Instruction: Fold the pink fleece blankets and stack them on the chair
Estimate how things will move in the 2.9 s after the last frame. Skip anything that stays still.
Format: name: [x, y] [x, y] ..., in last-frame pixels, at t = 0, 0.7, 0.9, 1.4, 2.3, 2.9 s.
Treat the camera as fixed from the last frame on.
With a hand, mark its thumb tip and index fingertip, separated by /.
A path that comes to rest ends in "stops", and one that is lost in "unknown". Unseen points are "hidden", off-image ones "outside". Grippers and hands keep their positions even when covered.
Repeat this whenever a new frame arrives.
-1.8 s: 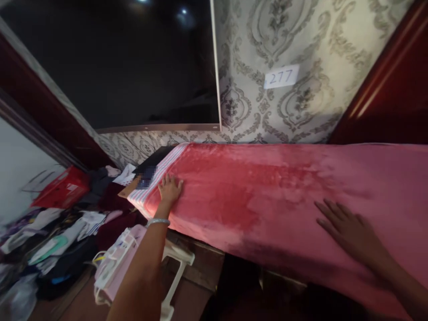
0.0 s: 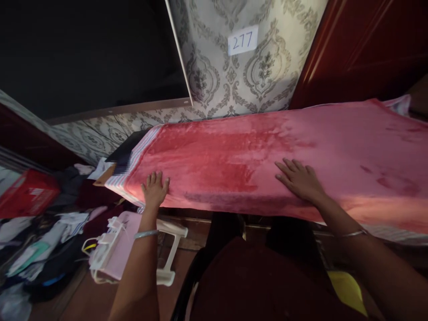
left hand: [167, 180]/[161, 173] [183, 171]/[179, 165] [238, 172]/[235, 158] [265, 185]/[265, 171] [226, 167]/[222, 157] [224, 167]/[221, 157]
right hand: [277, 174]/[275, 164] [274, 173]/[273, 163] [274, 172]/[273, 162] [274, 174]/[273, 163] [260, 180]/[257, 166] [254, 169]/[251, 156]

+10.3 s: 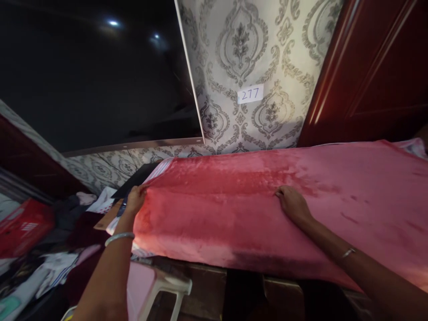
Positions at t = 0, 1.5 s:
pink fleece blanket: [281, 205] [296, 214]
left hand: [145, 192]/[149, 188] [120, 197]/[121, 197]
right hand: [278, 193]/[275, 197] [293, 202]/[285, 196]

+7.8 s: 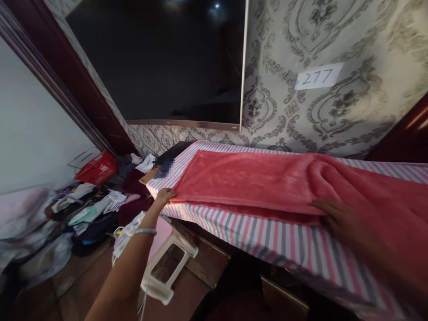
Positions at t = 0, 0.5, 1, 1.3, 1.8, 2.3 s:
pink fleece blanket: [321, 187] [332, 196] [325, 193] [326, 194] [318, 191] [292, 177]
right hand: [326, 212]/[311, 204] [324, 217]/[309, 206] [314, 212]/[297, 205] [321, 220]/[300, 213] [299, 205]/[292, 202] [221, 158]/[219, 151]

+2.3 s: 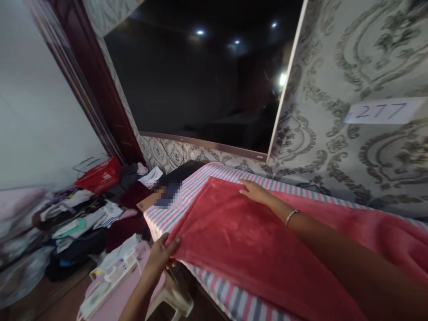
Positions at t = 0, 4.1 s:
pink fleece blanket: [361, 250] outside

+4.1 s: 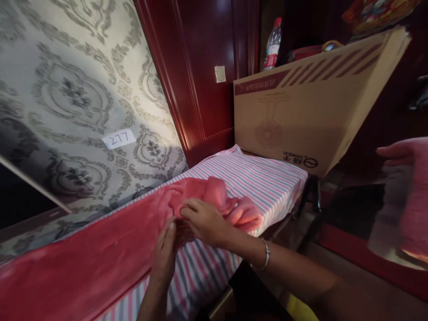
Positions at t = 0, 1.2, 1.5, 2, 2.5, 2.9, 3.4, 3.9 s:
left hand: [175, 221]/[183, 219] [176, 239]/[168, 227] [172, 245]/[171, 233] [232, 202]/[229, 192] [208, 182]/[205, 184] [212, 181]/[208, 185] [224, 192]/[222, 196] [215, 213]/[216, 207]
right hand: [185, 220]/[179, 222] [240, 194]/[236, 195] [241, 190]/[235, 190] [232, 189]/[227, 188] [237, 203]/[234, 201] [244, 202]/[240, 200] [232, 188]/[229, 185] [232, 182]/[228, 179]

